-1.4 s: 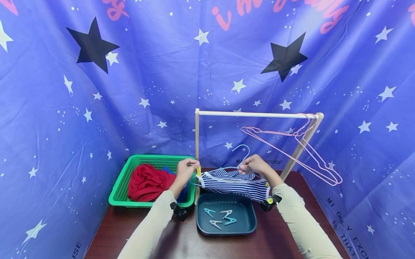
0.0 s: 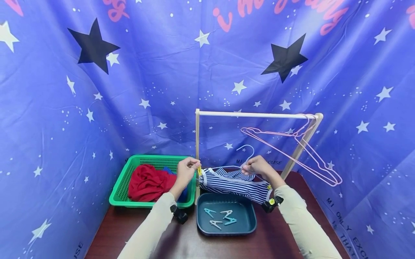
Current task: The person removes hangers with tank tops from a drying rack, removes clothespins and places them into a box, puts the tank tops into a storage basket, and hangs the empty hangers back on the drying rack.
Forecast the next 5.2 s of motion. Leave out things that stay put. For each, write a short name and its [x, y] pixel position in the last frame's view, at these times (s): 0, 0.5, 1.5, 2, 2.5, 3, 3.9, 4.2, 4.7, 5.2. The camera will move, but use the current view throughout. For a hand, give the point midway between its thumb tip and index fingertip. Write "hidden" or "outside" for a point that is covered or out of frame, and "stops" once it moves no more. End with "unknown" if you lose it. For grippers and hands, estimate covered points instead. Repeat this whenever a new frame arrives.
yellow clothespin: [200, 171] [207, 179] [213, 190] [214, 191] [212, 194] [213, 193] hidden hidden hidden hidden
left hand: [205, 163] [214, 174] [222, 188] [222, 191] [221, 194] [221, 195] [227, 203] [226, 204] [225, 207] [225, 209]
right hand: [248, 169] [247, 167] [246, 168] [246, 168] [247, 170] [245, 169] [244, 163] stops

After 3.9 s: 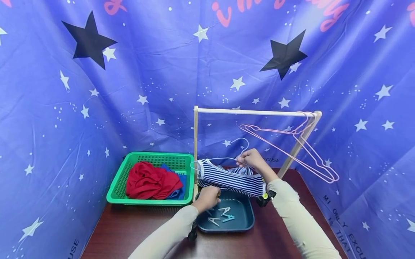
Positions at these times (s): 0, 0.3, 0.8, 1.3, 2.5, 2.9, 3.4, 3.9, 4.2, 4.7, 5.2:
light blue wire hanger: [235, 159] [235, 158] [233, 159] [232, 159] [241, 166] [244, 167] [247, 169] [240, 168] [233, 169] [228, 172] [226, 173]
navy and white striped tank top: [231, 179] [231, 179] [230, 179] [230, 179] [233, 182] [233, 182] [233, 183] [228, 180] [224, 179] [218, 176] [217, 176]
yellow clothespin: hidden hidden hidden hidden [269, 187] [271, 193] [272, 198] [262, 204] [255, 204] [248, 205] hidden
left hand: [225, 200] [224, 201] [223, 204] [223, 207] [223, 210] [222, 210] [221, 210] [230, 195] [239, 196] [252, 200] [258, 201]
right hand: [242, 161] [242, 160] [240, 160] [240, 161] [248, 169] [250, 170] [252, 172] [245, 172] [238, 172] [232, 172] [230, 174]

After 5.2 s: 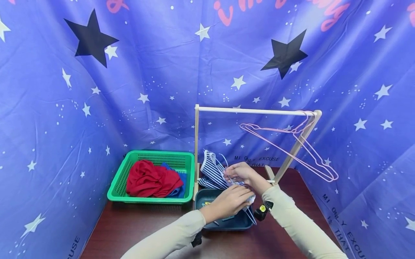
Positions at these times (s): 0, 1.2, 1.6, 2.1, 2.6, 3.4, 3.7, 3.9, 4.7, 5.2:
left hand: [258, 199] [258, 210] [256, 209] [256, 209] [254, 209] stops
right hand: [230, 173] [229, 176] [229, 176] [228, 178] stops

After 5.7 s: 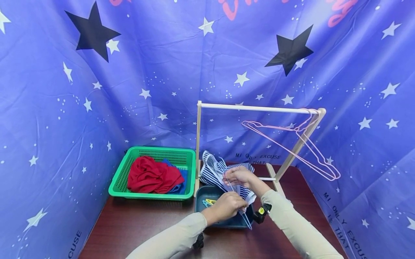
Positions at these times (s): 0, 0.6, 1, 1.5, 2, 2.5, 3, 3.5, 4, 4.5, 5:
light blue wire hanger: [224, 175] [227, 173] [227, 173] [228, 174] [228, 175] [230, 174] [231, 171] [235, 166] [243, 164] stops
navy and white striped tank top: [217, 176] [219, 176] [220, 176] [220, 177] [220, 176] [223, 177] [225, 178] [230, 179] stops
yellow clothespin: hidden hidden hidden hidden hidden [233, 192] [229, 191] [224, 185] [222, 186] [227, 190] [230, 192]
left hand: [252, 207] [253, 210] [254, 212] [252, 203] [247, 196] [243, 193] [238, 191] [233, 186] [229, 188] [233, 191] [237, 193]
right hand: [229, 177] [229, 174] [231, 174] [231, 176] [231, 178] [235, 178] [237, 176] [243, 169] [250, 165] [253, 167] [250, 168]

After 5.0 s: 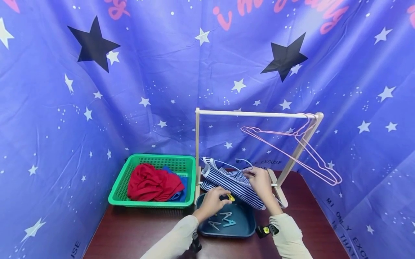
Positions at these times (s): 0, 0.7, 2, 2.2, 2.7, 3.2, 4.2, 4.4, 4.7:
yellow clothespin: [230, 198] [235, 202] [236, 207] [237, 208] stops
left hand: [237, 199] [241, 203] [241, 209] [241, 209] [239, 213] [238, 214] [233, 186] [224, 173] [209, 160]

